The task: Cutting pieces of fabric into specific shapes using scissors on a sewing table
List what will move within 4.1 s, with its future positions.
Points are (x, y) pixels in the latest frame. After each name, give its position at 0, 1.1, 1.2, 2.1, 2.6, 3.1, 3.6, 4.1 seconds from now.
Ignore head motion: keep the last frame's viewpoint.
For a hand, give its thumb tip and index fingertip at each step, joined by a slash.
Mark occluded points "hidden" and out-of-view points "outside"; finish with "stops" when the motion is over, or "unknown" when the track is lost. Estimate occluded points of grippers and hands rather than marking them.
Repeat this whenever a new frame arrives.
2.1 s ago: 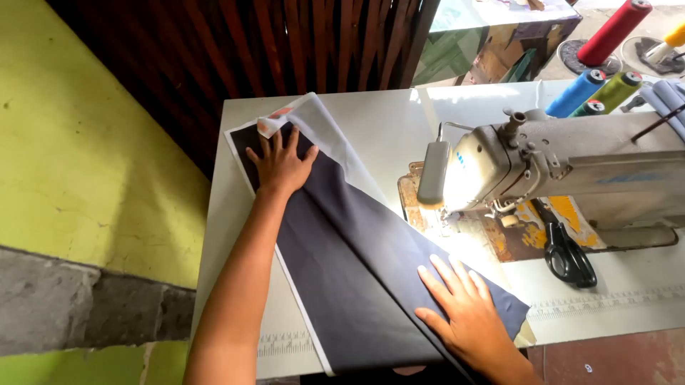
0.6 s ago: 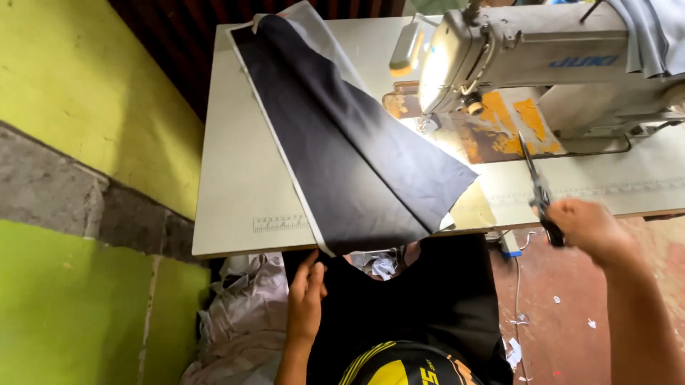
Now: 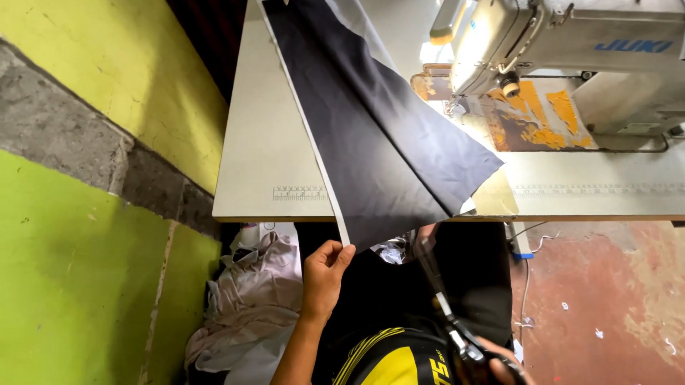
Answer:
black tailor's scissors: (449, 319) (380, 310) (379, 307) (377, 296) (372, 283) (360, 254) (354, 244) (345, 225)
thin white fabric strip: hidden hidden hidden (317, 160) (312, 153) (309, 147) stops
left hand: (352, 246)/(350, 260) (351, 250)/(347, 267) (351, 250)/(347, 266) (349, 250)/(347, 266) (349, 251)/(345, 267) (341, 255)/(344, 264) (334, 256)/(336, 265) (333, 255)/(334, 266)
right hand: (494, 359)/(449, 343) (390, 339)/(403, 349) (392, 339)/(407, 346) (386, 330)/(398, 338) (376, 306)/(389, 316) (363, 271)/(372, 288) (362, 262)/(374, 277) (347, 237)/(357, 253)

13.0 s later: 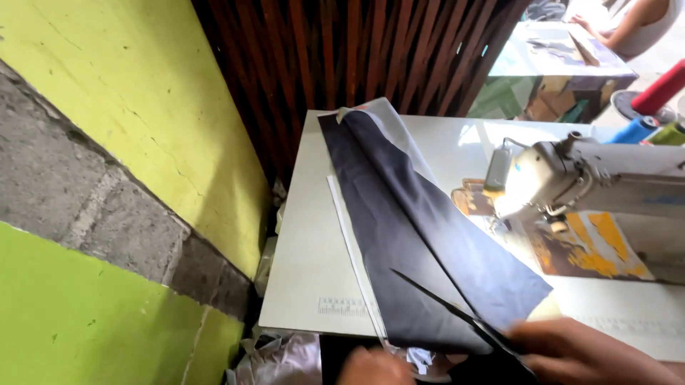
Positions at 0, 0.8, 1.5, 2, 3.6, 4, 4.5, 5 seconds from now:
navy fabric piece with pale reverse side: (417, 237) (417, 237) (403, 239) (416, 234) (152, 382) (200, 325) (294, 311) (393, 289)
black tailor's scissors: (482, 326) (637, 273) (660, 301) stops
thin white fabric strip: (356, 262) (411, 379) hidden hidden hidden hidden hidden hidden
left hand: (406, 376)/(396, 380) outside (399, 363)/(398, 366) (395, 358)/(403, 353) unknown
right hand: (504, 356)/(488, 371) (651, 295)/(660, 280) (487, 325)/(487, 323) (412, 370)/(413, 373) outside (473, 378)/(489, 378) (600, 374)/(592, 375) outside

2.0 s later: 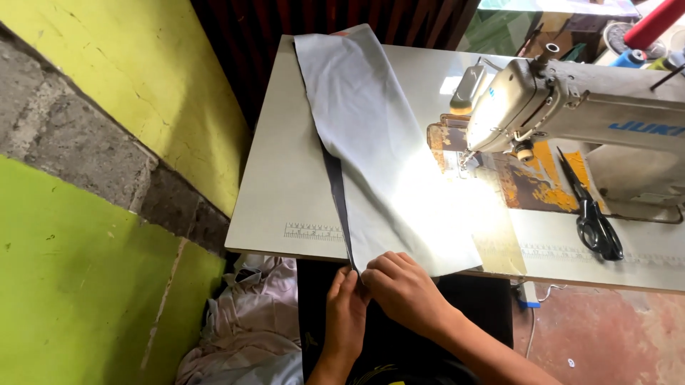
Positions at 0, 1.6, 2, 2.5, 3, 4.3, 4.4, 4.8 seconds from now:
navy fabric piece with pale reverse side: (380, 155) (89, 257) (147, 220) (251, 219) (357, 213) (457, 184) (460, 186) (453, 173)
right hand: (365, 279)/(367, 281) (312, 296)/(338, 282) (420, 284)/(434, 283) (537, 285)/(530, 286) (653, 258)/(639, 246) unknown

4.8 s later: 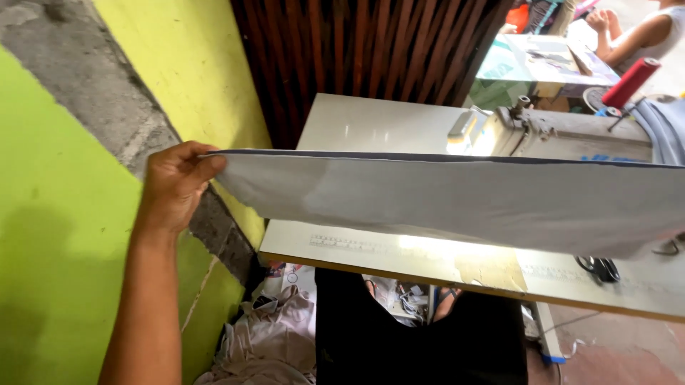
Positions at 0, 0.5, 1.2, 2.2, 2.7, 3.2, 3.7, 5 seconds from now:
navy fabric piece with pale reverse side: (455, 201) (440, 268) (438, 252) (439, 220) (423, 236) (392, 234) (343, 221) (384, 180)
left hand: (229, 159)/(222, 152) (255, 196)/(256, 193) (299, 187)/(296, 186) (266, 226)/(270, 222) (278, 244)/(282, 235) (339, 227)/(335, 205) (311, 235)/(300, 212) (344, 174)/(328, 158)

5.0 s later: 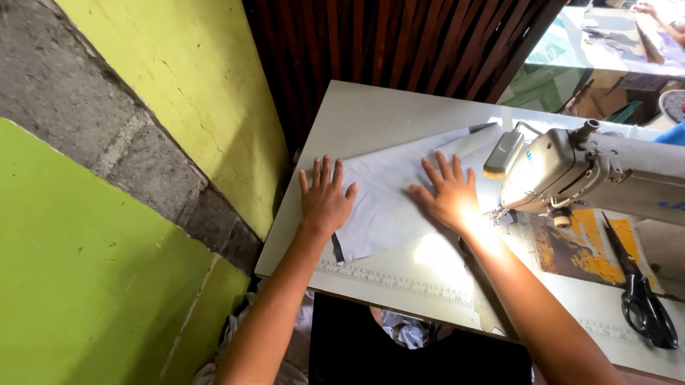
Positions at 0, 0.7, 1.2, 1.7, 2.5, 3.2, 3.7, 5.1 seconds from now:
black tailor's scissors: (639, 291) (639, 291) (637, 284) (558, 293) (370, 314) (370, 317) (368, 321) (359, 297)
left hand: (356, 185)/(339, 163) (345, 251)/(339, 223) (347, 265)/(336, 233) (344, 261)/(335, 231) (340, 264)/(342, 262) stops
right hand: (412, 187)/(422, 162) (580, 291)/(584, 264) (635, 316)/(645, 309) unknown

